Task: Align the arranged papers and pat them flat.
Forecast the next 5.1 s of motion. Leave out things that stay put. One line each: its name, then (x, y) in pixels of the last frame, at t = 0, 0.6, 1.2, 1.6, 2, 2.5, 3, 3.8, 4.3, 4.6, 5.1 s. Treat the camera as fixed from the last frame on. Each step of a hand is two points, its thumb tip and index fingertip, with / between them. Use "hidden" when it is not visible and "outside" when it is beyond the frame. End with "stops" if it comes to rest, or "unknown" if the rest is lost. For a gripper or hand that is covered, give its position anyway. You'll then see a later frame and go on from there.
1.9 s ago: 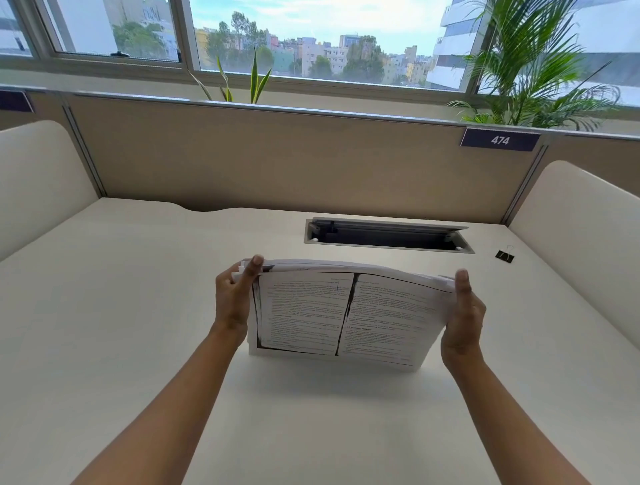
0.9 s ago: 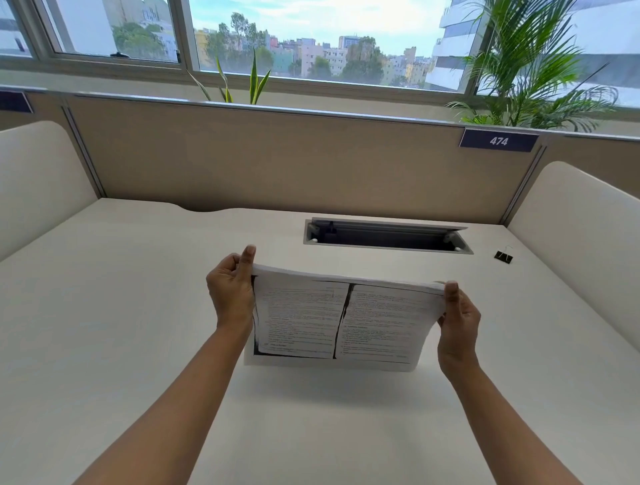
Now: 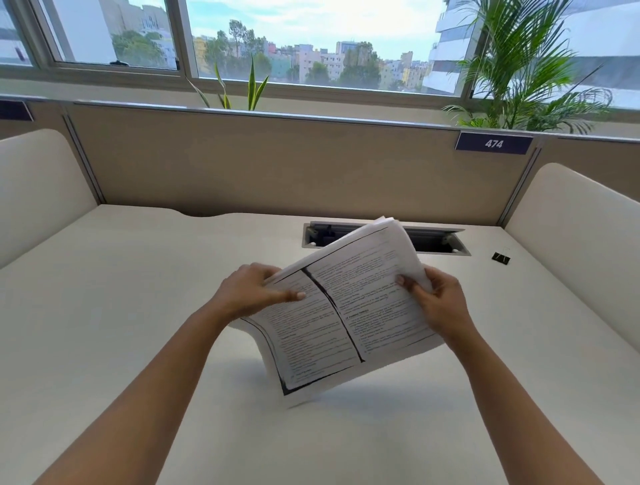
stack of printed papers: (338, 312) (336, 281) (338, 300) (341, 288) (337, 296) (337, 295) (340, 297) (341, 297) (341, 300) (338, 298) (310, 261)
left hand: (308, 293)/(296, 290) (292, 275)/(296, 272) (303, 299)/(302, 279) (303, 282)/(302, 271) (306, 290)/(305, 277) (303, 279)/(302, 266) (309, 306)/(309, 291) (310, 294)/(309, 282) (310, 301)/(307, 287) (303, 297)/(303, 288) (294, 282)/(284, 274)
right hand: (398, 272)/(396, 269) (386, 273)/(422, 245) (380, 290)/(386, 275) (381, 282)/(386, 271) (366, 298)/(374, 285) (369, 283)/(376, 271) (364, 310)/(372, 295) (369, 299)/(378, 288) (370, 299)/(380, 287) (370, 299)/(380, 288) (355, 317)/(355, 310)

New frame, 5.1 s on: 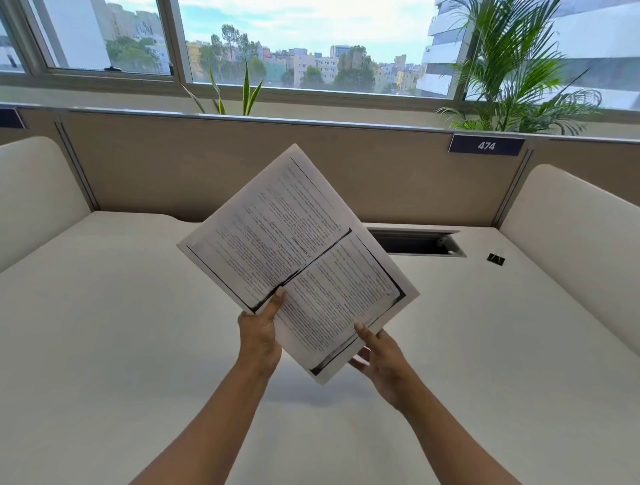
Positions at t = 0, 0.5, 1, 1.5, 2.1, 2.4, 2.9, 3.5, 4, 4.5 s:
stack of printed papers: (305, 266) (306, 274) (325, 318) (322, 374) (318, 310) (321, 309) (321, 309) (321, 313) (320, 311) (317, 306)
left hand: (289, 288)/(278, 280) (296, 296)/(288, 283) (252, 306)/(255, 297) (259, 370)/(263, 357) (275, 327)/(272, 304) (272, 317)/(270, 301) (272, 315)/(267, 302) (269, 314)/(269, 300) (272, 320)/(271, 305) (266, 285)/(267, 283)
right hand: (350, 322)/(351, 314) (366, 309)/(368, 294) (388, 332)/(385, 323) (380, 358)/(381, 346) (376, 319)/(380, 306) (377, 317)/(381, 304) (379, 316)/(384, 302) (376, 314)/(384, 300) (381, 323)/(379, 302) (400, 278)/(404, 268)

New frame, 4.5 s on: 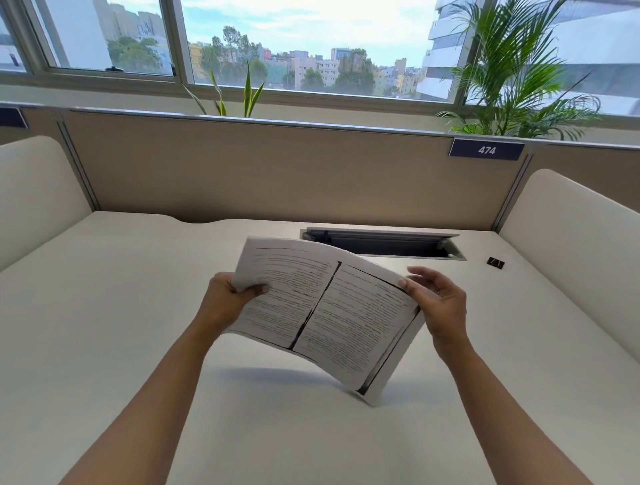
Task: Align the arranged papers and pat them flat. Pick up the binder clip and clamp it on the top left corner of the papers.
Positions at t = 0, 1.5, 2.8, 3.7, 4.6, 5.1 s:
stack of printed papers: (319, 307) (364, 300) (381, 370) (395, 385) (379, 378) (378, 377)
left hand: (268, 286)/(269, 284) (291, 349)/(288, 350) (312, 325)/(310, 324) (316, 338)/(317, 333) (291, 339)/(286, 330) (291, 338)/(287, 330)
right hand: (402, 280)/(405, 270) (409, 316)/(407, 315) (296, 344)/(314, 315) (336, 323)/(330, 331) (413, 340)/(433, 334) (410, 347)/(428, 341)

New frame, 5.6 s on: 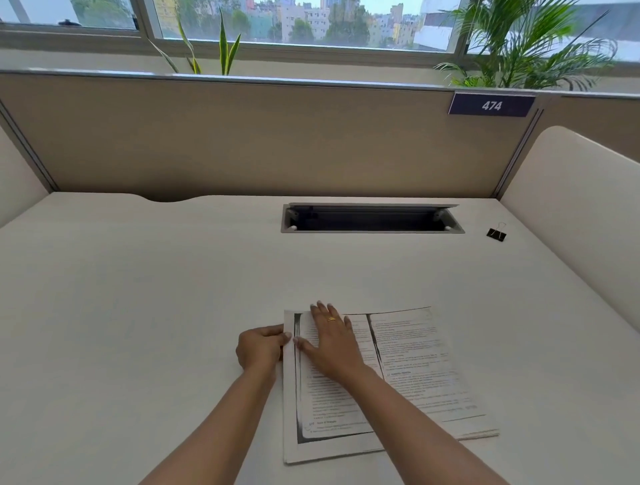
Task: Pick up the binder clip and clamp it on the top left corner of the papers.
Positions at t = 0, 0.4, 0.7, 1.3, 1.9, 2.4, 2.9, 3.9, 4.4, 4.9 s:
stack of printed papers: (381, 372) (387, 369) (397, 349) (405, 307) (406, 294) (407, 296) (393, 317) (335, 401) stops
black binder clip: (496, 235) (496, 235) (496, 235) (496, 235) (496, 235) (483, 244) (438, 255) (336, 359) (337, 371) (335, 373)
left hand: (293, 336)/(285, 328) (298, 327)/(295, 320) (317, 303)/(323, 302) (339, 269)/(349, 273) (344, 257)/(353, 261) (345, 257)/(353, 260) (323, 285)/(332, 289) (246, 359)/(256, 363) stops
right hand: (297, 332)/(314, 299) (326, 304)/(322, 301) (344, 283)/(338, 284) (450, 245)/(457, 239) (481, 237)/(497, 220) (487, 238)/(491, 231) (445, 249)/(450, 246) (338, 347)/(348, 351) (333, 358)/(351, 361) (333, 362)/(342, 360)

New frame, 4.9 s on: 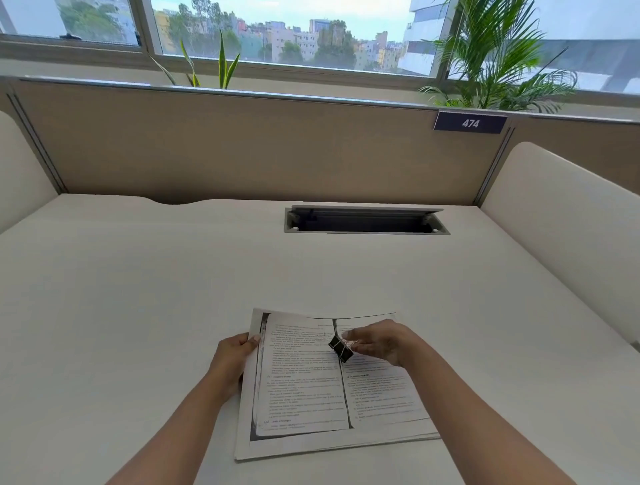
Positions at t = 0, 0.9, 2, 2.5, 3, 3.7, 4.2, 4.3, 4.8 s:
black binder clip: (341, 349) (334, 326) (343, 271) (305, 292) (306, 295) (310, 294) (302, 295) (300, 297) (286, 297)
left hand: (259, 336)/(268, 341) (260, 336)/(269, 341) (260, 336)/(270, 338) (267, 319)/(277, 317) (267, 320)/(274, 297) (263, 318)/(269, 299) (265, 316)/(271, 298) stops
right hand: (340, 338)/(347, 338) (340, 332)/(341, 334) (359, 290)/(351, 277) (318, 294)/(317, 277) (317, 294)/(313, 278) (319, 292)/(315, 277) (312, 292)/(304, 278) (309, 293)/(301, 278) (300, 293)/(292, 276)

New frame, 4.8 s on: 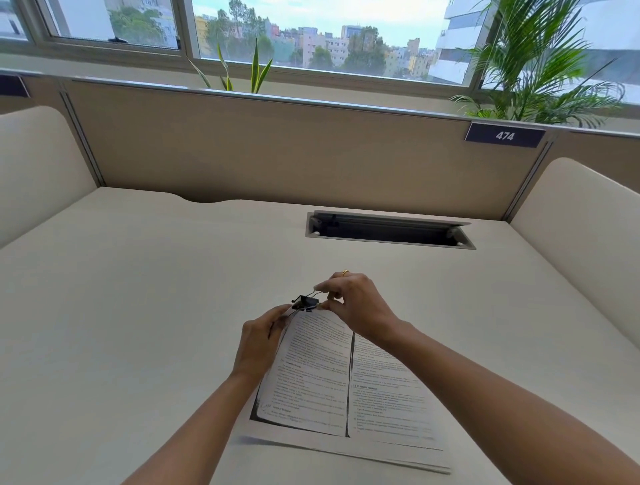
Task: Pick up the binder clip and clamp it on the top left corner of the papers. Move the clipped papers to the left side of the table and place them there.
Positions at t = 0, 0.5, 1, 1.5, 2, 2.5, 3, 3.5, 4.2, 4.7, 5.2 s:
stack of printed papers: (350, 381) (349, 382) (349, 380) (348, 374) (341, 351) (343, 343) (341, 339) (344, 335) (294, 308) (192, 264) (118, 230)
black binder clip: (305, 303) (305, 303) (302, 302) (295, 296) (271, 288) (265, 281) (261, 281) (270, 286) (222, 269) (133, 228) (69, 202)
left hand: (284, 318)/(292, 302) (282, 320)/(291, 303) (279, 318)/(289, 301) (279, 313)/(288, 300) (264, 309)/(268, 297) (261, 305)/(262, 290) (259, 304)/(261, 293) (254, 341)/(260, 323) (195, 344)/(198, 322) (93, 296)/(99, 281) (29, 253)/(35, 239)
right hand: (319, 301)/(312, 283) (316, 306)/(311, 282) (314, 306)/(308, 278) (317, 303)/(316, 269) (392, 317)/(402, 306) (412, 326)/(405, 339) (413, 345)/(405, 340) (417, 348)/(410, 337) (362, 321)/(357, 311) (254, 282)/(254, 274) (175, 243)/(177, 237)

